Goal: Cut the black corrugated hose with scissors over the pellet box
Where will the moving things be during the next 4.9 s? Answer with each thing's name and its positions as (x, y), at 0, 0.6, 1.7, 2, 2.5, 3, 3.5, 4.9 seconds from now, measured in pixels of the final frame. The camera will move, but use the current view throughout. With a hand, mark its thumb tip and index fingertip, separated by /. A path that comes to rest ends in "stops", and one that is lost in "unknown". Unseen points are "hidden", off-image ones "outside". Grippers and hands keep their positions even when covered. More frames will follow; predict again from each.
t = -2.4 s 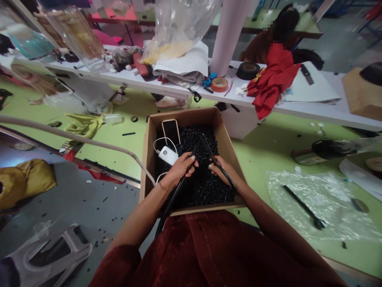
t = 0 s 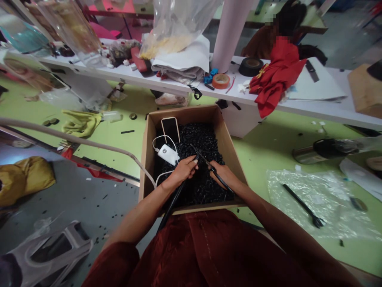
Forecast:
large black-handled scissors: (209, 165) (210, 164) (216, 147) (213, 151) (209, 159) stops
long black corrugated hose: (175, 197) (175, 196) (178, 194) (178, 186) (179, 185) (180, 186) (180, 188) (179, 192)
left hand: (199, 160)/(201, 162) (198, 162)/(199, 163) (200, 162)/(199, 163) (192, 152)/(191, 153) (194, 151)/(194, 152) (199, 154)/(198, 155) (200, 156)/(200, 157) (198, 157)/(195, 157)
right hand: (213, 172)/(208, 170) (211, 170)/(208, 168) (207, 152)/(209, 148) (207, 159)/(207, 154) (204, 167)/(204, 161) (204, 166)/(204, 160) (208, 166)/(206, 164) (212, 166)/(209, 163)

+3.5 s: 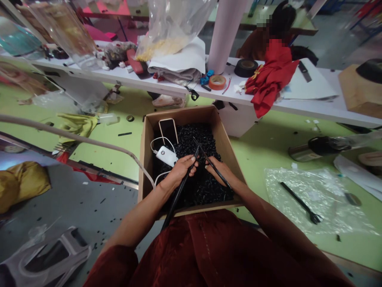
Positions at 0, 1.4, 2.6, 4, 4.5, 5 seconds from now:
large black-handled scissors: (209, 161) (211, 160) (212, 157) (213, 150) (212, 152) (215, 150)
long black corrugated hose: (179, 190) (179, 194) (180, 191) (178, 200) stops
left hand: (199, 157)/(199, 158) (197, 158)/(193, 158) (199, 158)/(197, 156) (201, 164)/(199, 174) (201, 166)/(200, 174) (203, 165)/(203, 171)
right hand: (207, 167)/(205, 164) (211, 166)/(208, 164) (210, 162)/(211, 157) (202, 156)/(205, 150) (201, 160)/(204, 152) (205, 157)/(206, 150)

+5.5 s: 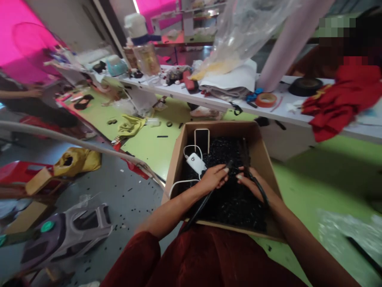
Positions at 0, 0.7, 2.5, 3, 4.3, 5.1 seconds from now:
large black-handled scissors: (247, 171) (243, 181) (239, 182) (247, 176) (247, 181) (244, 179)
left hand: (230, 169)/(232, 172) (226, 168)/(228, 163) (228, 174)/(227, 174) (231, 171)/(232, 167) (235, 172)/(233, 172) (231, 173)/(230, 178)
right hand: (239, 177)/(239, 170) (234, 187)/(237, 175) (241, 189)/(238, 185) (243, 181)/(241, 174) (242, 183)/(240, 177) (246, 188)/(240, 182)

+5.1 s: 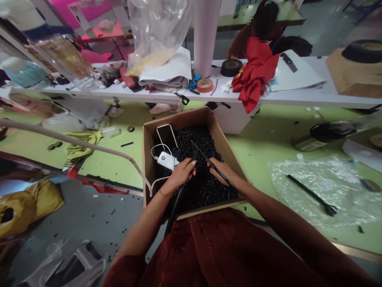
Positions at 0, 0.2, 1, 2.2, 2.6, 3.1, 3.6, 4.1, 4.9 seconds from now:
left hand: (196, 162)/(197, 167) (196, 163)/(196, 167) (194, 157)/(195, 160) (195, 157)/(194, 151) (194, 158)/(193, 152) (194, 157)/(196, 155) (194, 159)/(196, 157) (195, 161)/(197, 161) (201, 164)/(202, 163)
right hand: (212, 170)/(207, 166) (212, 170)/(207, 167) (211, 166)/(207, 160) (203, 171)/(203, 164) (203, 170)/(204, 166) (206, 170)/(205, 169) (209, 171)/(206, 170) (210, 172)/(206, 171) (206, 163)/(208, 165)

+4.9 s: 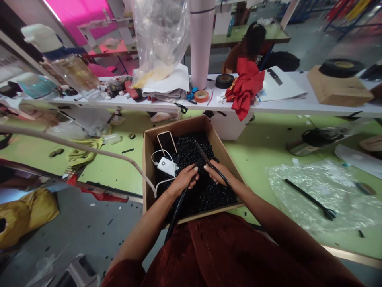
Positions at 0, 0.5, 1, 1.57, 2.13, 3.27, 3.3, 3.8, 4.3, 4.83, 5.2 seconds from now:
large black-handled scissors: (209, 163) (211, 161) (212, 158) (209, 166) stops
long black corrugated hose: (180, 201) (184, 203) (190, 200) (182, 197) (181, 200) (180, 204) (180, 204) (179, 204) (178, 206) (177, 199) (178, 200)
left hand: (199, 168)/(201, 167) (208, 177)/(207, 179) (207, 175)/(208, 175) (193, 164)/(194, 164) (193, 166)/(195, 166) (193, 169)/(193, 174) (193, 169)/(193, 174) (194, 170)/(194, 175) (196, 170)/(193, 175) (194, 163)/(194, 164) (193, 162)/(194, 161)
right hand: (205, 168)/(207, 169) (206, 166)/(207, 167) (207, 164)/(208, 162) (202, 173)/(204, 164) (202, 174)/(204, 169) (209, 176)/(206, 175) stops

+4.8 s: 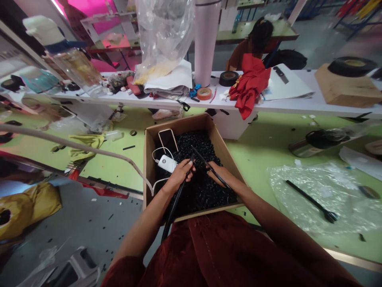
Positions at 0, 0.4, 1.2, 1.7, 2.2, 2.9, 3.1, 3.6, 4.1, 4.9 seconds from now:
left hand: (195, 161)/(195, 162) (194, 161)/(195, 159) (196, 163)/(194, 168) (194, 166)/(194, 171) (194, 164)/(194, 163) (194, 162)/(193, 156) (193, 162)/(193, 157) (195, 164)/(196, 159) (197, 165)/(198, 162) (198, 170)/(196, 166)
right hand: (210, 173)/(207, 168) (208, 174)/(205, 169) (209, 175)/(205, 173) (209, 176)/(207, 176) (211, 169)/(207, 164) (205, 174)/(204, 168) (205, 175)/(204, 170) (205, 176)/(204, 170) (210, 175)/(206, 173) unknown

